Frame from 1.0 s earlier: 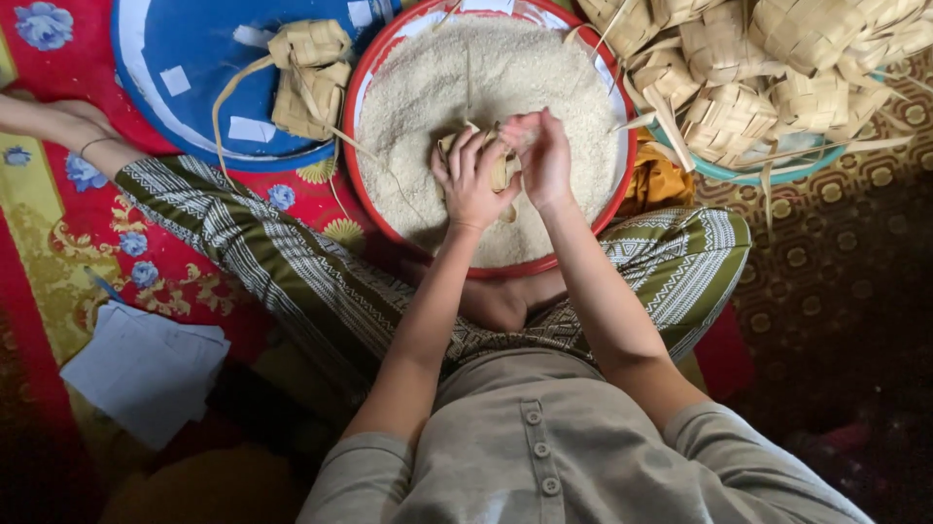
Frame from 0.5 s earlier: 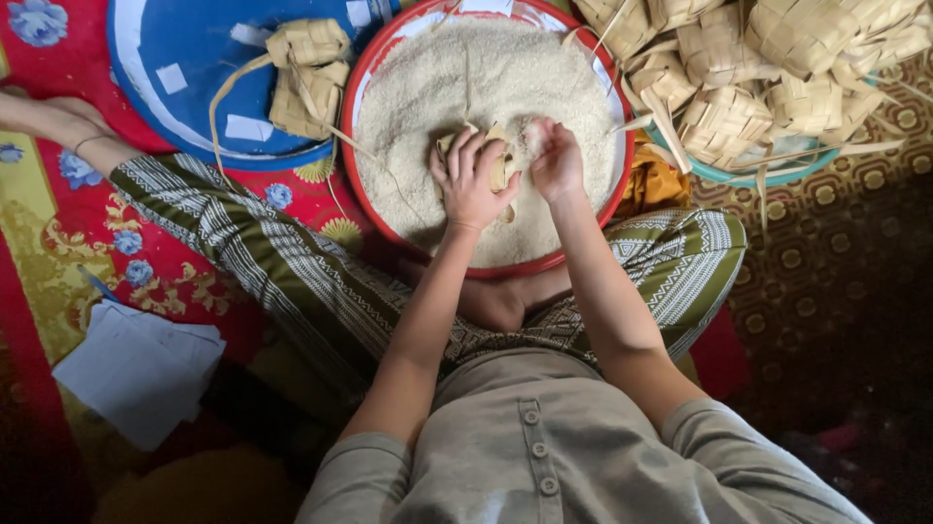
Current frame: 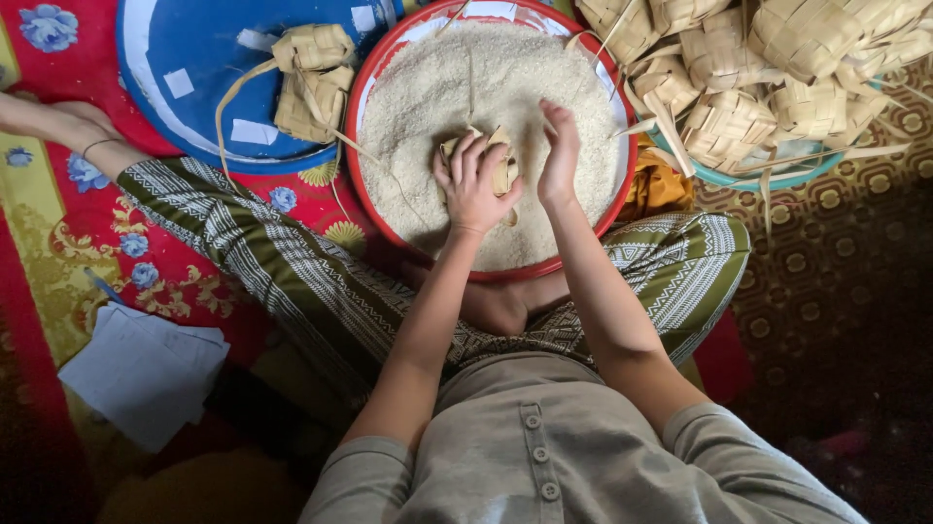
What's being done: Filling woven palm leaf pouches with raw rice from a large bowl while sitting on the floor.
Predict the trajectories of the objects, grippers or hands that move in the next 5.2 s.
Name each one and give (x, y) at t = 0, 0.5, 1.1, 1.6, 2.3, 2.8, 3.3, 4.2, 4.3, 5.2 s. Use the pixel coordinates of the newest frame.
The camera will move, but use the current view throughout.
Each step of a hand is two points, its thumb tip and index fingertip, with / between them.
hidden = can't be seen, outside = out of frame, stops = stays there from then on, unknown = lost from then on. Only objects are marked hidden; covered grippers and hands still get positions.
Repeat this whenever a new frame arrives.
right hand: (560, 107)/(539, 98) (565, 112)/(543, 117) (565, 126)/(551, 117) (521, 136)/(511, 124) (528, 134)/(520, 133) (542, 102)/(522, 101) (554, 123)/(531, 123) (552, 117)/(532, 117) (536, 114)/(513, 116) (546, 124)/(534, 117)

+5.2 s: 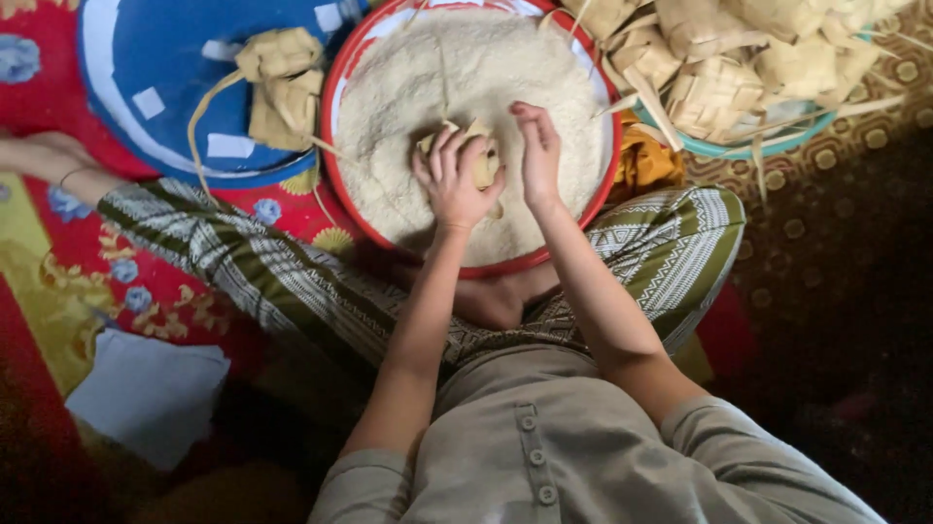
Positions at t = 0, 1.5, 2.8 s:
right hand: (522, 115)/(510, 110) (546, 107)/(527, 102) (544, 118)/(531, 108)

